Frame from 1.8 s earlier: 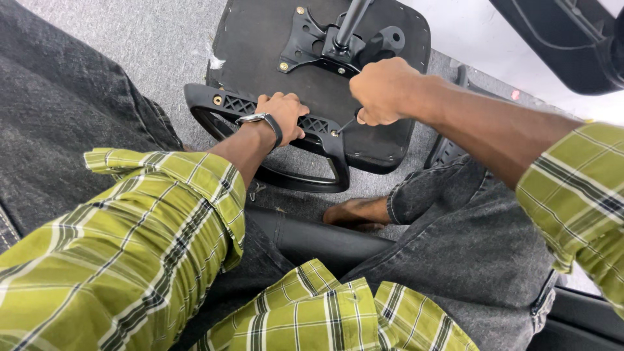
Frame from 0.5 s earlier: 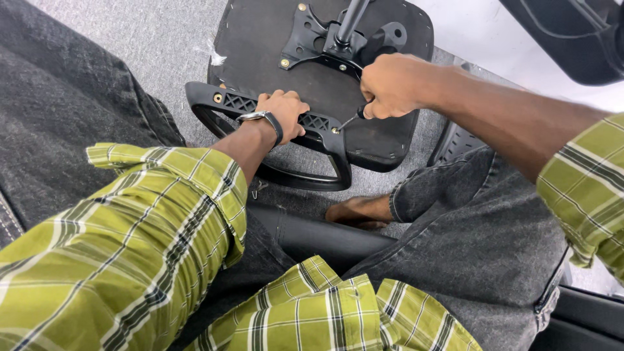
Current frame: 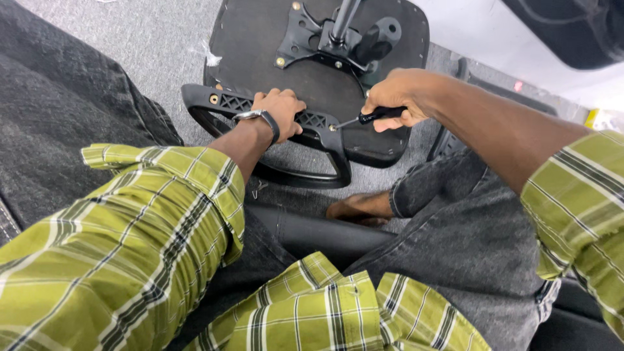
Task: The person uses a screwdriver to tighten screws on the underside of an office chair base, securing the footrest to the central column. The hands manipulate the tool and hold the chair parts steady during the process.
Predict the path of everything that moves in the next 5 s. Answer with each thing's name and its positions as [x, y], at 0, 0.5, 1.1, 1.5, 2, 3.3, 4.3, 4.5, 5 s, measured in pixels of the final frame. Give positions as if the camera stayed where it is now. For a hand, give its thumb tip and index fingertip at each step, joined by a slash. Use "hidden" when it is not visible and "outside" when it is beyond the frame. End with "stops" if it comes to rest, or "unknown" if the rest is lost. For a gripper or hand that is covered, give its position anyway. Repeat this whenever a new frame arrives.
black-handled screwdriver: [370, 116] [359, 114] [372, 114] [366, 118] [350, 113] [344, 108] [351, 107] [351, 105] [361, 95]
left hand: [299, 132]/[303, 108] [299, 130]/[303, 107] [300, 130]/[304, 108] [300, 129]/[303, 106] [329, 128]/[339, 101] [347, 123]/[353, 118] [330, 118]/[342, 108] [347, 119]/[344, 113] [350, 113]/[332, 104]
right hand: [365, 109]/[370, 113] [378, 125]/[383, 115] [361, 116]/[372, 121] [368, 114]/[384, 127] [354, 120]/[375, 110] [352, 90]/[372, 105] [358, 97]/[382, 97] [359, 104]/[375, 100] [364, 69]/[377, 99]

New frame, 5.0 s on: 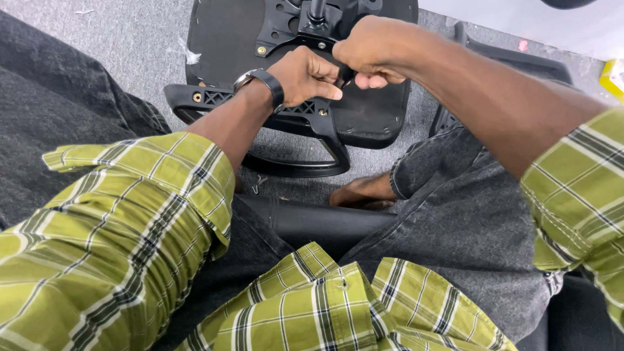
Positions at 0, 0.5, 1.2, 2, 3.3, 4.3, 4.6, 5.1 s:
black-handled screwdriver: [344, 77] [341, 83] [342, 83] [333, 78] [336, 84] [329, 73] [332, 83] [337, 86]
left hand: [336, 97]/[317, 90] [339, 102]/[332, 93] [335, 103]/[333, 88] [334, 95]/[334, 82] [328, 104]/[322, 89] [326, 100]/[312, 94] [330, 101]/[321, 89] [329, 103]/[317, 93]
right hand: [344, 49]/[361, 79] [341, 69]/[377, 77] [342, 75]/[376, 86] [328, 40]/[355, 80] [365, 92]/[330, 67] [346, 77]/[345, 64] [328, 72]/[364, 77] [351, 68]/[363, 65]

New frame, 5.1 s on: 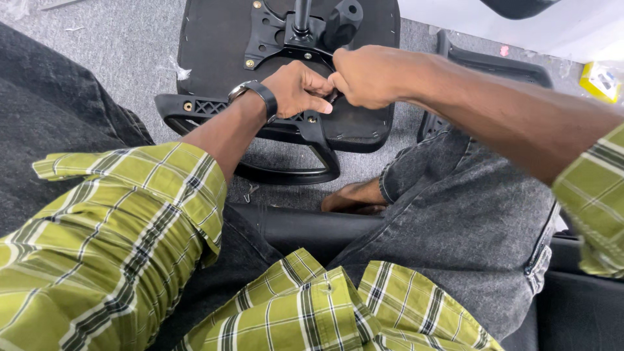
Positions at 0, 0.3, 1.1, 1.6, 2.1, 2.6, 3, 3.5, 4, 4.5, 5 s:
left hand: [326, 111]/[314, 102] [326, 113]/[321, 103] [329, 107]/[321, 104] [330, 112]/[323, 105] [328, 108]/[335, 98] [331, 112]/[326, 106] [334, 114]/[345, 90] [334, 108]/[339, 100] [329, 107]/[339, 100] [328, 112]/[327, 107] [333, 113]/[335, 101]
right hand: [345, 77]/[358, 74] [356, 96]/[320, 80] [338, 89]/[350, 69] [328, 100]/[328, 76] [336, 82]/[339, 67] [339, 99]/[331, 63] [345, 81]/[373, 101] [360, 97]/[345, 96] [332, 61]/[367, 94] [341, 91]/[354, 85] [325, 82]/[359, 95]

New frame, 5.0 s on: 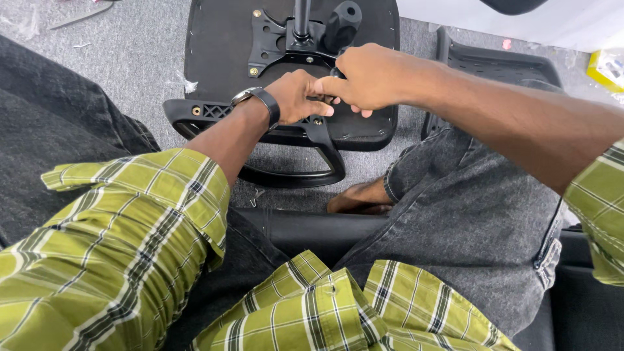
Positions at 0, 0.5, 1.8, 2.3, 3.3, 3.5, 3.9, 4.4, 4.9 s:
black-handled screwdriver: [332, 95] [338, 96] [347, 95] [344, 105] [351, 100] [348, 108] [336, 116] [359, 116] [348, 107]
left hand: [330, 114]/[333, 102] [329, 116]/[324, 110] [332, 107]/[345, 96] [326, 106]/[343, 96] [294, 123]/[300, 104] [292, 125]/[302, 106] stops
right hand: [321, 85]/[355, 96] [351, 102]/[322, 85] [339, 73]/[367, 92] [347, 110]/[374, 117] [337, 98]/[344, 103] [339, 110]/[352, 118] [350, 127]/[350, 121] [349, 107]/[362, 119] [335, 107]/[358, 117]

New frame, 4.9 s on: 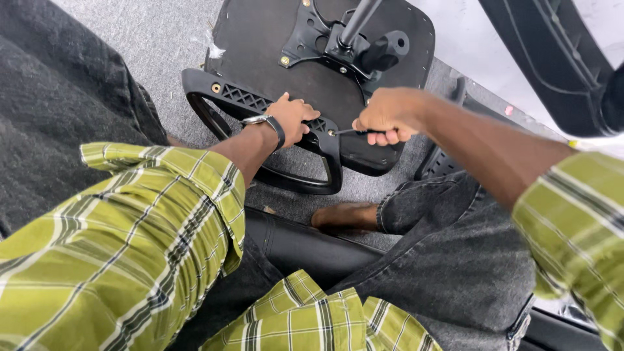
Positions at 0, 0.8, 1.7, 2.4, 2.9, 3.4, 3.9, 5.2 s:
black-handled screwdriver: [368, 131] [376, 131] [355, 135] [360, 130] [364, 133] [345, 134] [366, 132] [351, 134]
right hand: [355, 127]/[375, 142] [363, 123]/[373, 139] [349, 133]/[379, 149] [363, 129]/[386, 134] [357, 130]/[373, 144] [352, 144]/[355, 138] [359, 123]/[362, 135] [349, 144]/[370, 142]

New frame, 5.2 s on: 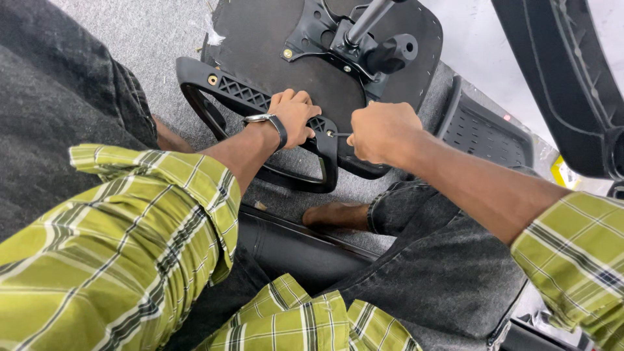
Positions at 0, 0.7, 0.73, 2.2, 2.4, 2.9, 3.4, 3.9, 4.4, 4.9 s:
black-handled screwdriver: [355, 136] [365, 140] [366, 139] [355, 139] [357, 137] [360, 129] [362, 149] [359, 142] [355, 134] [360, 146]
right hand: [352, 146]/[373, 144] [358, 132]/[365, 140] [357, 131]/[363, 142] [348, 166]/[374, 149] [370, 148]/[369, 126] [370, 143]/[384, 137] [351, 140]/[366, 161] [369, 152]/[375, 146] [354, 146]/[365, 140] [352, 137]/[351, 153]

